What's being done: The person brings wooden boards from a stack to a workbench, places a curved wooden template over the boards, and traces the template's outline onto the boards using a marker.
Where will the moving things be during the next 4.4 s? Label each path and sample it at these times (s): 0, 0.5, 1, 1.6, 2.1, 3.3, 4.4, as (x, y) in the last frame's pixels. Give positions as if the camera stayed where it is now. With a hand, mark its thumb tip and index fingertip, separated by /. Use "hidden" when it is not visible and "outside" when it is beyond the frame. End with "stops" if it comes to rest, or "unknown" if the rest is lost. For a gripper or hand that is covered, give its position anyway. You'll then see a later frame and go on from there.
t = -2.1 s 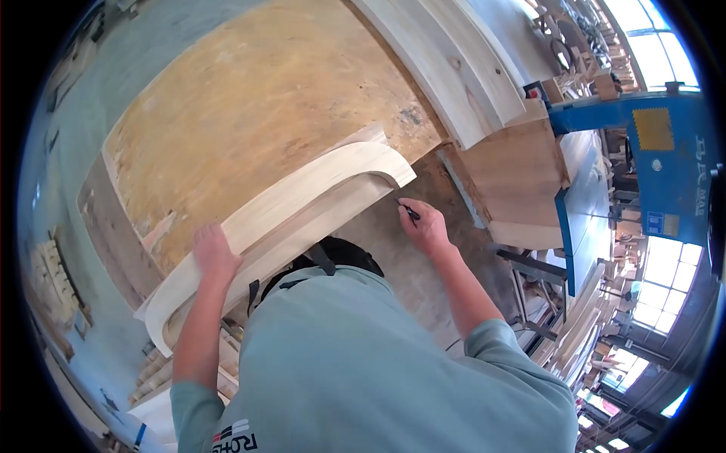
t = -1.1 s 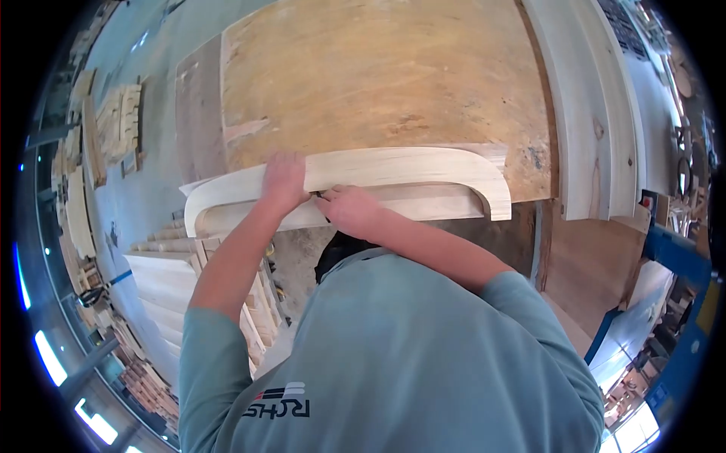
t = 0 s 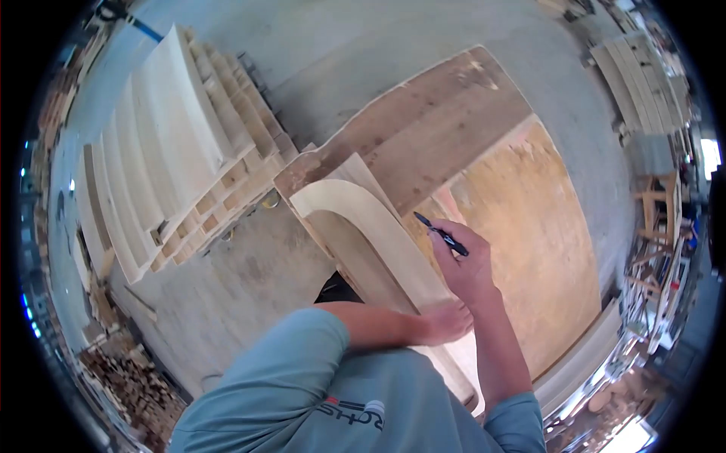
black marker: (442, 234) (343, 165) (320, 166) (336, 167) (340, 168) (402, 216) (424, 271)
left hand: (462, 329)/(468, 322) (455, 330)/(468, 322) (461, 334)/(473, 325) (461, 334)/(471, 325) (461, 333)/(472, 325) (457, 336)/(466, 329) (453, 312)/(462, 305)
right hand: (438, 238)/(438, 226) (339, 168)/(340, 164) (316, 167)/(318, 167) (332, 169)/(334, 167) (339, 170)/(341, 169) (401, 220)/(399, 212) (419, 274)/(418, 264)

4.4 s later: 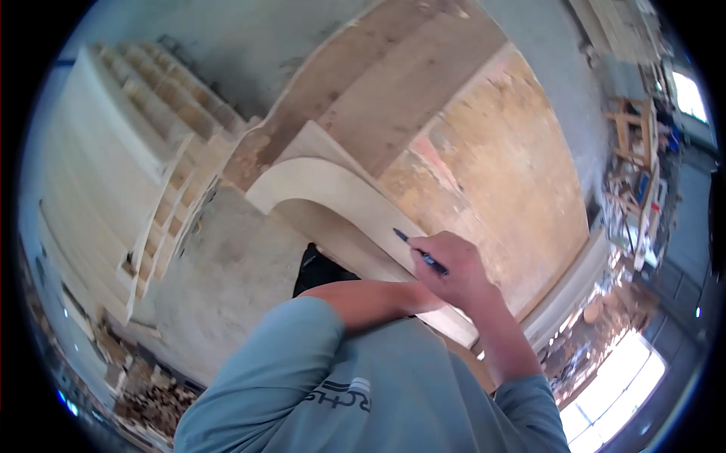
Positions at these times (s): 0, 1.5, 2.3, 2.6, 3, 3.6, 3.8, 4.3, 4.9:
curved wooden template: (397, 240) (397, 240) (397, 240) (397, 240) (397, 240) (397, 240) (440, 256) (422, 233) (416, 224)
black marker: (422, 253) (382, 270) (320, 247) (302, 240) (363, 268) (451, 315) (457, 313) (454, 305) (453, 315)
left hand: (450, 268)/(458, 259) (451, 284)/(454, 276) (448, 289)/(461, 278) (457, 288)/(462, 279) (459, 284)/(464, 275) (441, 295)/(465, 276) (442, 296)/(465, 277) (435, 263)/(439, 243) (423, 262)/(436, 241)
right hand: (416, 257)/(414, 246) (382, 269)/(379, 264) (344, 316)/(349, 298) (298, 244)/(301, 233) (358, 271)/(364, 262) (452, 308)/(440, 305) (462, 303)/(442, 304) (456, 296)/(442, 294) (460, 299)/(445, 301)

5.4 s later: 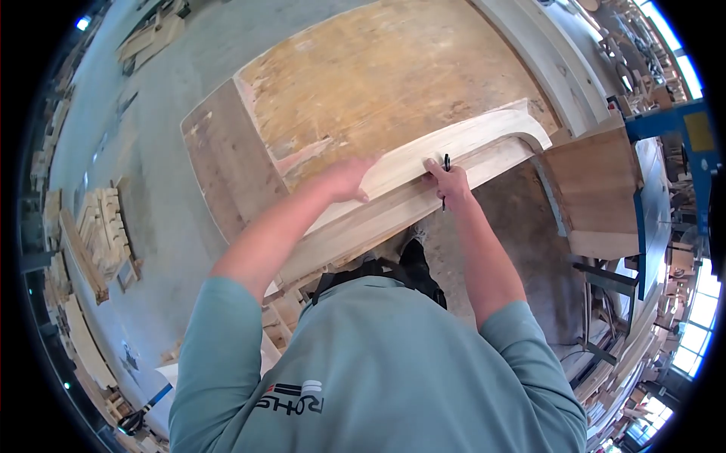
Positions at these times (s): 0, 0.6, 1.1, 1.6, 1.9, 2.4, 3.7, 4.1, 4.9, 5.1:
curved wooden template: (383, 172) (384, 167) (386, 173) (386, 173) (386, 173) (386, 173) (386, 173) (394, 171) (341, 84) (345, 89)
black marker: (446, 169) (447, 169) (363, 233) (374, 222) (444, 183) (433, 187) (505, 184) (504, 228) (510, 274) (514, 287)
left hand: (365, 197)/(379, 156) (362, 197)/(411, 170) (363, 190)/(407, 169) (360, 189)/(407, 170) (363, 192)/(407, 167) (367, 195)/(411, 167) (390, 199)/(410, 158) (398, 186)/(391, 149) (333, 96)/(327, 66) (335, 96)/(330, 70)
right hand: (426, 160)/(430, 174) (427, 160)/(430, 176) (362, 228)/(359, 229) (371, 221)/(365, 215) (438, 185)/(436, 179) (429, 189)/(429, 185) (502, 185)/(503, 191) (501, 219)/(501, 228) (510, 263)/(505, 274) (512, 278)/(506, 288)

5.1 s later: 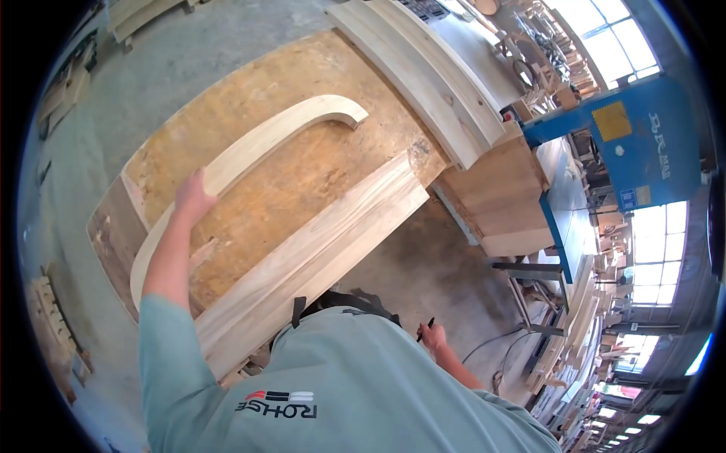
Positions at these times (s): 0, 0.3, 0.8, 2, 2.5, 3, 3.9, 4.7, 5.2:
black marker: (425, 328) (430, 306) (438, 206) (427, 190) (419, 177) (419, 177) (415, 176) (415, 237) (419, 237)
streaked wooden board with a knot: (306, 258) (306, 258) (293, 260) (275, 257) (273, 254) (271, 254) (276, 251) (270, 280) (263, 283)
left hand: (211, 196)/(202, 167) (214, 199)/(200, 174) (282, 313)/(291, 318) (283, 310)/(295, 315) (283, 309)/(289, 314) (281, 309)/(286, 313) (287, 310)/(295, 320) (256, 347)/(266, 342) (257, 343)/(265, 332)
right hand: (421, 321)/(419, 330) (425, 299)/(424, 308) (429, 199)/(430, 211) (417, 193)/(420, 199) (411, 180)/(413, 182) (410, 181)/(413, 185) (404, 183)/(408, 180) (402, 240)/(407, 240) (412, 242)/(412, 244)

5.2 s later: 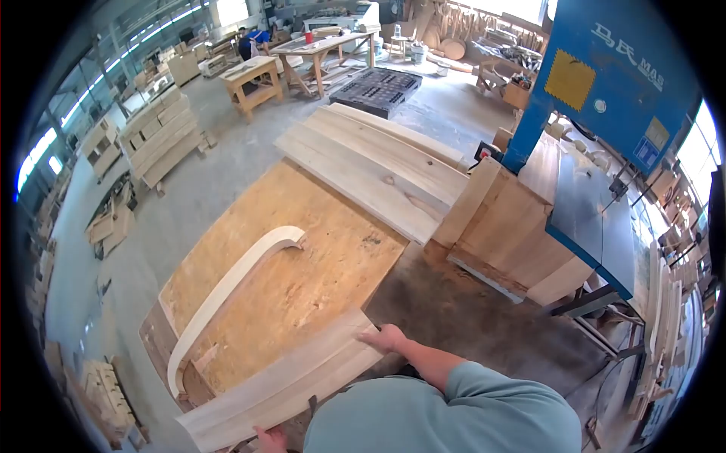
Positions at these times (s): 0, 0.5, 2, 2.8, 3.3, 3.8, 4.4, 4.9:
black marker: (378, 328) (486, 296) hidden (505, 249) (530, 204) (536, 188) hidden hidden
streaked wooden board with a knot: (286, 383) (380, 343) (386, 181) (399, 157) (419, 147) (440, 139) (433, 115) (400, 117)
left hand: (255, 423)/(265, 416) (334, 387)/(343, 377) (371, 196)/(365, 203) (384, 176)/(375, 181) (387, 184)/(400, 186) (401, 166)/(410, 167) (423, 157)/(426, 164) (410, 155)/(404, 161)
right hand: (360, 336)/(380, 336) (473, 301)/(476, 305) (491, 271)/(484, 286) (494, 254)/(502, 237) (515, 211)/(518, 205) (525, 188)/(521, 188) (534, 190)/(523, 196) (493, 181)/(484, 187)

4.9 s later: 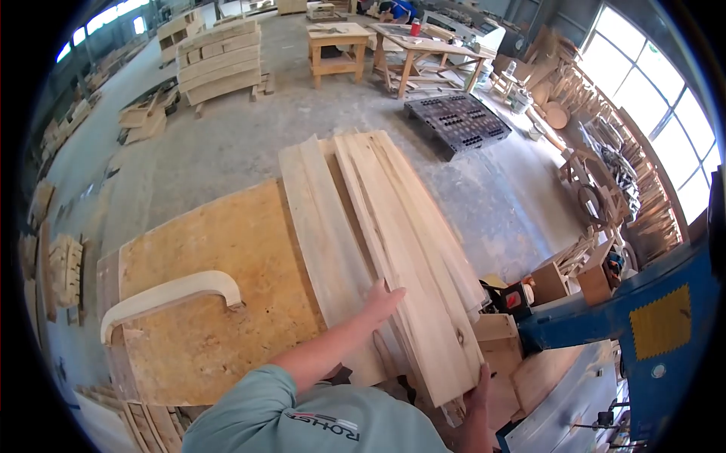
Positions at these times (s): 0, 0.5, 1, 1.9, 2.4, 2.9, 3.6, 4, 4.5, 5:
black marker: hidden (462, 369) (460, 348) (263, 409) (199, 410) (135, 432) (140, 423) (154, 443) outside outside
streaked wooden board with a knot: (406, 260) (401, 245) (405, 252) (343, 249) stops
pale smooth wooden board: hidden hidden hidden (102, 406) (102, 406) (102, 406) (114, 411) (121, 424) (143, 437) (163, 428)
left hand: (404, 291)/(397, 287) (369, 329)/(360, 314) (367, 363)/(360, 348) outside outside outside outside (138, 451)/(144, 452) (117, 436)/(123, 432) (126, 435)/(133, 430)
right hand: (486, 365)/(474, 358) (449, 366)/(454, 370) (443, 349)/(452, 347) (363, 409)/(369, 411) (201, 418)/(206, 416) (131, 435)/(136, 436) (140, 427)/(143, 428) (150, 445)/(156, 444) outside outside

